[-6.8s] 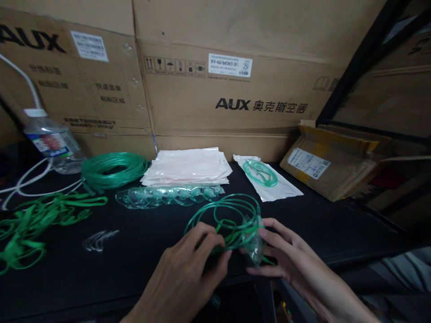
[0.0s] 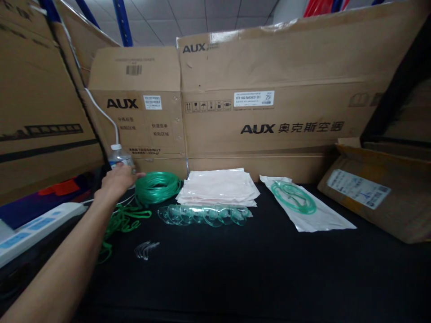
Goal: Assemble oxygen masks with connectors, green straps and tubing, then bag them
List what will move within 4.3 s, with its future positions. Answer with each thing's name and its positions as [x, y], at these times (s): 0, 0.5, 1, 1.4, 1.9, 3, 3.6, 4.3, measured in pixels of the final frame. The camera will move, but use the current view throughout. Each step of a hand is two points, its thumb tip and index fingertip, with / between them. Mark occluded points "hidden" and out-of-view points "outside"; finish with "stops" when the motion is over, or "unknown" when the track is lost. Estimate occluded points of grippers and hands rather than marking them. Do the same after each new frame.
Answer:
clear green oxygen mask: hidden [261, 244] [257, 249] [248, 245] [250, 238] [241, 246] [257, 228] [254, 240]
green elastic strap: hidden [261, 288] [247, 300] [245, 292] [247, 289] [235, 296] [261, 279] [241, 294]
left hand: [145, 167]/[136, 171] [242, 227]/[250, 221] [237, 250]/[242, 243] [228, 236]/[229, 234] [239, 253]/[242, 245] [244, 249]/[242, 260] [265, 307]/outside [249, 257]/[245, 279]

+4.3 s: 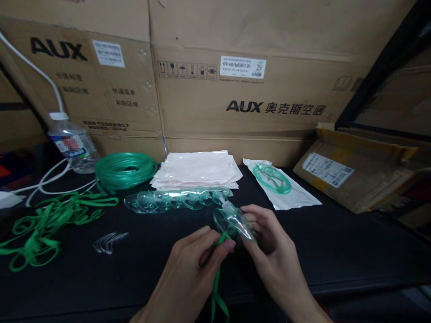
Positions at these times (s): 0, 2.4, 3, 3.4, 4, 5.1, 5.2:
clear green oxygen mask: [234, 224] [249, 219] [218, 233] [231, 241] [230, 248] [223, 245] [223, 244]
green elastic strap: [218, 278] [24, 238] hidden hidden hidden hidden hidden
metal nose clip: hidden hidden [210, 244] [224, 240] [218, 243] [212, 240] [213, 240]
right hand: [240, 230]/[239, 216] [245, 226]/[254, 206] [236, 256]/[237, 218] [233, 249]/[226, 232] [228, 262]/[224, 237] [226, 259]/[216, 232] [225, 256]/[216, 227]

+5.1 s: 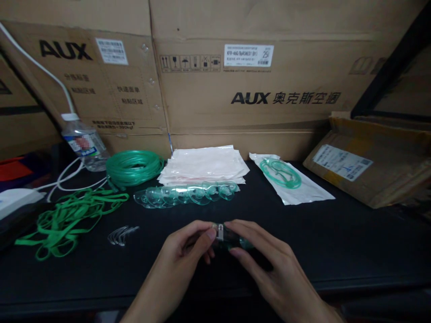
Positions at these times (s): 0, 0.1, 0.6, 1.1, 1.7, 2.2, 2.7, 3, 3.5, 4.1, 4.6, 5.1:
clear green oxygen mask: [231, 238] [231, 237] [237, 241] [233, 241] [237, 239] [238, 239] [241, 241] [237, 247] [235, 248] [237, 258] [231, 253] [231, 253]
metal nose clip: [220, 232] [221, 233] [225, 236] [221, 232] [225, 228] [227, 228] [229, 230] [228, 235] [220, 242] [221, 257] [171, 240] [128, 240]
left hand: [217, 230]/[221, 238] [217, 231]/[220, 236] [223, 239]/[223, 241] [217, 236]/[216, 234] [225, 239]/[228, 244] [229, 234]/[231, 241] [231, 236]/[235, 246] [223, 244]/[226, 227] [220, 254]/[229, 230] [218, 266]/[226, 250] [172, 249]/[177, 234] [134, 249]/[142, 220]
right hand: [235, 251]/[224, 225] [233, 248]/[223, 220] [231, 245]/[222, 245] [226, 238]/[214, 230] [231, 234]/[219, 223] [233, 236]/[223, 224] [235, 236]/[224, 225] [233, 236]/[220, 236] [229, 258]/[225, 236] [229, 257]/[227, 270] [229, 253]/[227, 260] [228, 256]/[224, 260]

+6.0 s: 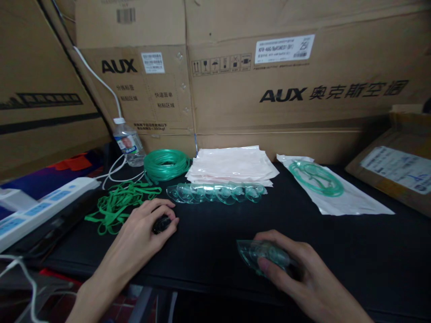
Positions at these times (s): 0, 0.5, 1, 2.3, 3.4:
clear green oxygen mask: [261, 257] [260, 243] [272, 227] [269, 192] [268, 196]
left hand: [176, 220]/[172, 222] [181, 221]/[182, 208] [264, 221]/[268, 216] [250, 198]/[253, 188] [252, 198]/[250, 188]
right hand: [258, 259]/[251, 257] [259, 250]/[252, 231] [286, 221]/[266, 211] [278, 180]/[277, 177] [280, 187]/[272, 185]

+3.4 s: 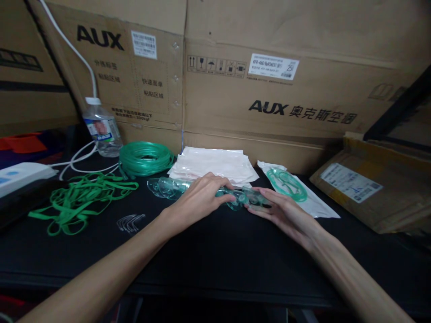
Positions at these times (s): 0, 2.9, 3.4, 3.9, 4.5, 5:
white and clear packaging bag: [296, 189] [303, 200] [307, 215] [314, 239] [328, 251] [315, 258]
oxygen mask assembled with strap and tubing: [286, 184] [297, 194] [301, 210] [309, 235] [313, 233] [303, 238]
right hand: [259, 191]/[252, 188] [299, 181]/[302, 177] unknown

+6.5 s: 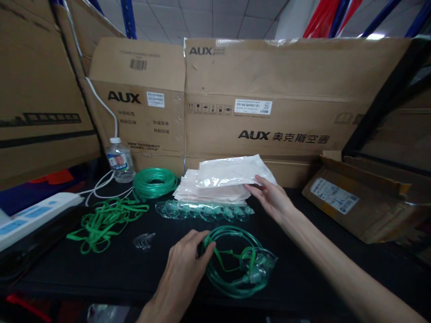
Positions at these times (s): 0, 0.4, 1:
white and clear packaging bag: [234, 173] [214, 184] [211, 184]
left hand: [214, 241]/[212, 233] [192, 196]/[191, 189] [201, 192]/[202, 184]
right hand: [254, 177]/[257, 175] [269, 182]/[265, 180] [220, 189]/[219, 179]

